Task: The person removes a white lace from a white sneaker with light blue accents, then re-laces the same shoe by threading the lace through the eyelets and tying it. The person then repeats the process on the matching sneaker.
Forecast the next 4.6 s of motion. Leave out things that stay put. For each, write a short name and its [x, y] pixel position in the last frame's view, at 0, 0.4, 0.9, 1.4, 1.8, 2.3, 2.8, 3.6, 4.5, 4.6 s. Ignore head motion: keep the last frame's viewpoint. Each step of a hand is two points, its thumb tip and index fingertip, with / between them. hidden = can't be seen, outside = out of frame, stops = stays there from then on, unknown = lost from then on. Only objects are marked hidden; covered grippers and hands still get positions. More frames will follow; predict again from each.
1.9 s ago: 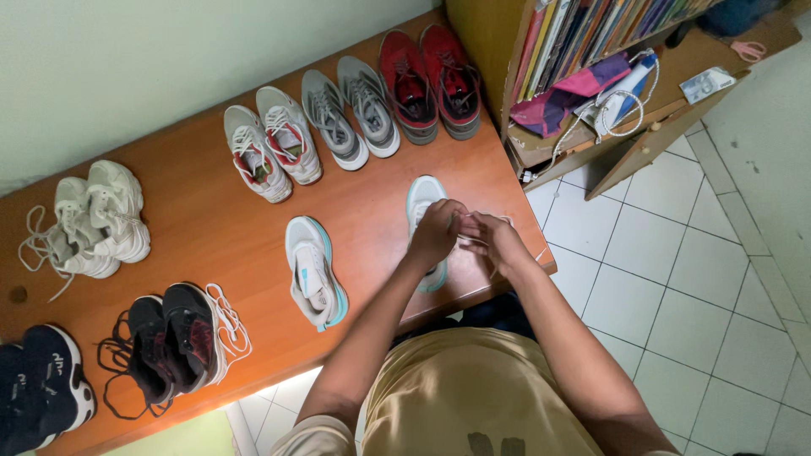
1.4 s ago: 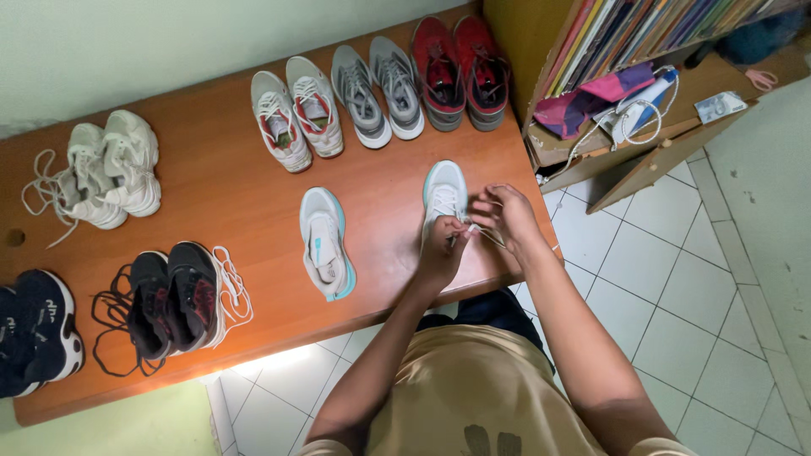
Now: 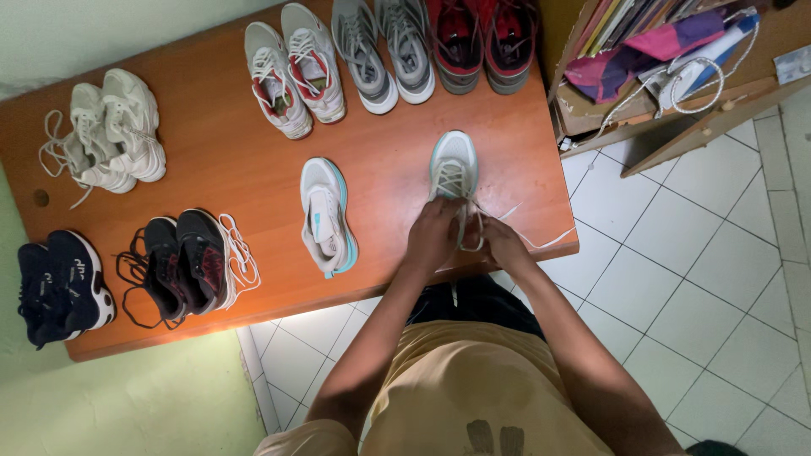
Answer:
white shoelace: [471, 218] [492, 206] [502, 213] [489, 210] [445, 193] [441, 193] [440, 192] [440, 203] stops
left hand: [455, 224]/[465, 196] [487, 213]/[483, 208] [488, 228]/[483, 230] [446, 210]/[445, 198] [426, 205]/[426, 194] [429, 209]/[428, 196] [425, 208]/[431, 196] [354, 205]/[359, 205] [393, 253]/[385, 248] [402, 245]/[394, 230]
right hand: [483, 232]/[475, 235] [535, 205]/[527, 195] [603, 167]/[598, 152] [512, 167]/[496, 152] [444, 199]/[442, 192] [438, 204]/[441, 198] [438, 204]/[441, 201] [462, 203]/[467, 179] [475, 210]/[484, 205] [475, 209]/[484, 202]

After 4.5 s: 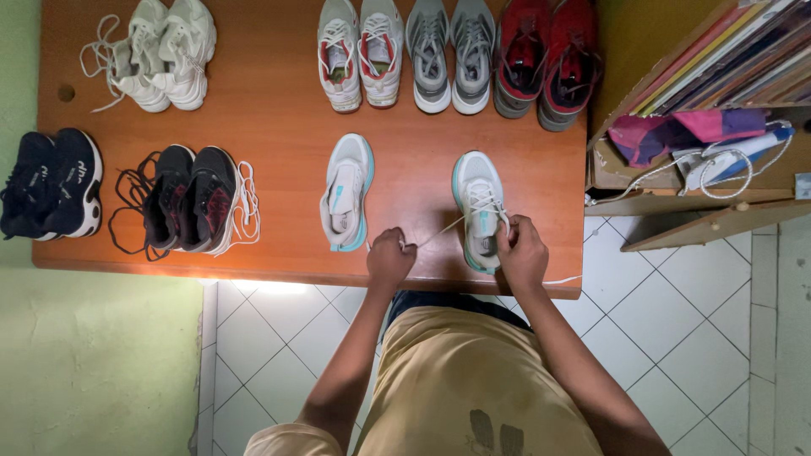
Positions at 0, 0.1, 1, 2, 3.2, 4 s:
white sneaker with light blue accents: [480, 212] [478, 213] [476, 215] [477, 221] [462, 233] [480, 218]
white shoelace: [468, 214] [467, 215] [472, 214] [463, 229] [454, 241] [476, 214]
left hand: [408, 246]/[401, 239] [419, 240]/[417, 224] [453, 217]/[450, 218] [437, 237]/[441, 231] [430, 300]/[432, 308] [456, 228]/[457, 227]
right hand: [500, 225]/[510, 223] [500, 224]/[511, 220] [500, 225]/[507, 223] [486, 255]/[478, 247] [434, 312]/[437, 313] [506, 221]/[510, 221]

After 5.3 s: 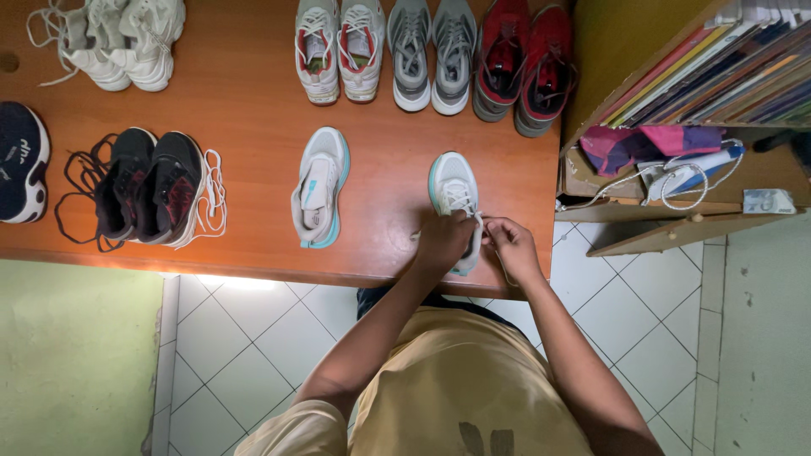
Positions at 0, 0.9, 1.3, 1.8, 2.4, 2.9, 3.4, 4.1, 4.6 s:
white sneaker with light blue accents: [455, 212] [472, 213] [473, 213] [474, 219] [477, 218] [477, 219] [473, 214] [479, 215] [467, 213]
white shoelace: [469, 213] [484, 222] [482, 223] [490, 228] [475, 223] [479, 225] [488, 226] [488, 223] [504, 237]
left hand: [472, 231]/[472, 230] [457, 232]/[457, 216] [459, 234]/[456, 208] [449, 226]/[443, 208] [453, 229]/[441, 219] [456, 228]/[447, 214] [458, 226]/[451, 213] [479, 202]/[483, 195] [497, 230]/[490, 217]
right hand: [490, 226]/[481, 226] [518, 219]/[508, 216] [501, 224]/[499, 229] [590, 227]/[582, 233] [487, 234]/[489, 241] [502, 229]/[498, 239] [547, 244]/[538, 248] [500, 234]/[493, 240] [540, 248]/[537, 262]

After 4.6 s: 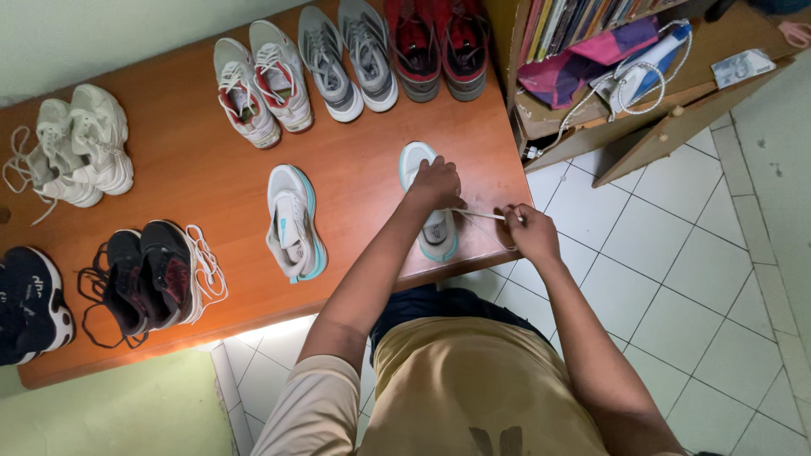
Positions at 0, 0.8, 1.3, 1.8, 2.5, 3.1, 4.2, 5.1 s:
white shoelace: [470, 213] [462, 189] [436, 215] [427, 204] [424, 198] [430, 203] stops
left hand: [462, 208]/[452, 198] [456, 208]/[458, 207] [411, 230]/[408, 220] [416, 213]/[414, 207] [417, 213]/[419, 208] [389, 219]/[390, 221] [363, 240]/[363, 250] [398, 229]/[402, 233]
right hand: [507, 211]/[511, 226] [480, 174]/[452, 187] [466, 152]/[461, 158] [429, 218]/[427, 213] [421, 213]/[423, 209] [436, 213]/[430, 198] [448, 223]/[465, 204] [447, 220]/[460, 216]

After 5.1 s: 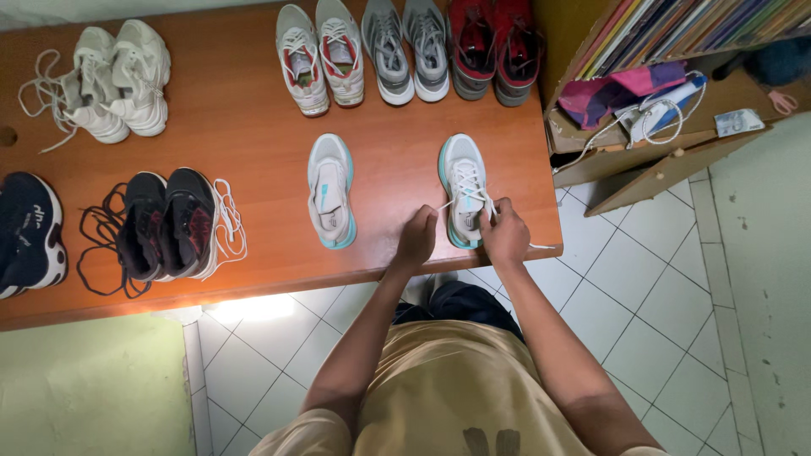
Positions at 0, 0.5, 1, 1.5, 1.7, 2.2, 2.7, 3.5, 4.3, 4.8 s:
white sneaker with light blue accents: [464, 191] [471, 190] [471, 190] [474, 189] [474, 190] [469, 189] [474, 186] [473, 195] [272, 142] [233, 83]
white shoelace: [468, 195] [479, 202] [490, 191] [479, 191] [480, 193] [477, 193] [479, 192] [482, 194] [272, 132] [224, 69]
left hand: [434, 212]/[434, 218] [435, 218]/[442, 226] [481, 216]/[477, 220] [470, 217]/[462, 213] [473, 218]/[472, 217] [469, 211]/[463, 182] [468, 233]/[473, 224] [397, 266]/[396, 258] [224, 210]/[224, 204] [188, 172]/[189, 168]
right hand: [483, 211]/[495, 208] [538, 250]/[532, 258] [538, 212]/[528, 213] [484, 219]/[483, 216] [483, 221]/[483, 224] [497, 218]/[503, 202] [489, 215]/[486, 206] [480, 246]/[483, 231] [269, 195]/[268, 174] [220, 121]/[217, 102]

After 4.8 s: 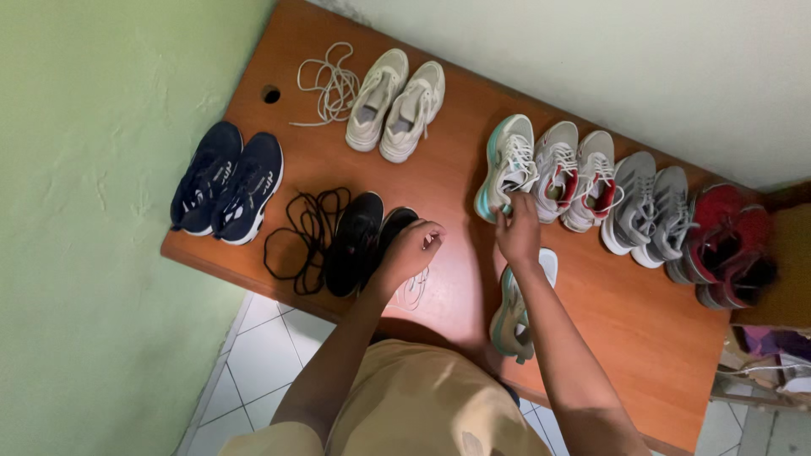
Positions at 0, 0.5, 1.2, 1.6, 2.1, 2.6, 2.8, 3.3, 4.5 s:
white sneaker with light blue accents: [507, 167] [499, 152] [514, 163] stops
white shoelace: [520, 161] [507, 146] [524, 156] stops
white shoelace: [413, 288] [413, 288] [413, 288] [448, 281] [571, 326] [657, 371] [651, 376] [678, 389] [649, 367]
left hand: [442, 237]/[443, 232] [441, 222]/[442, 218] [416, 278]/[417, 273] [445, 299]/[443, 282] [563, 352]/[554, 348] [593, 339]/[580, 351] [584, 348]/[564, 361] [636, 403]/[637, 391] [573, 355]/[555, 338]
right hand: [495, 208]/[507, 193] [488, 197]/[495, 175] [430, 274]/[438, 264] [458, 288]/[461, 288] [629, 345]/[625, 343] [738, 392]/[734, 394] [737, 390]/[729, 395] [633, 393]/[623, 384] [637, 370]/[632, 357]

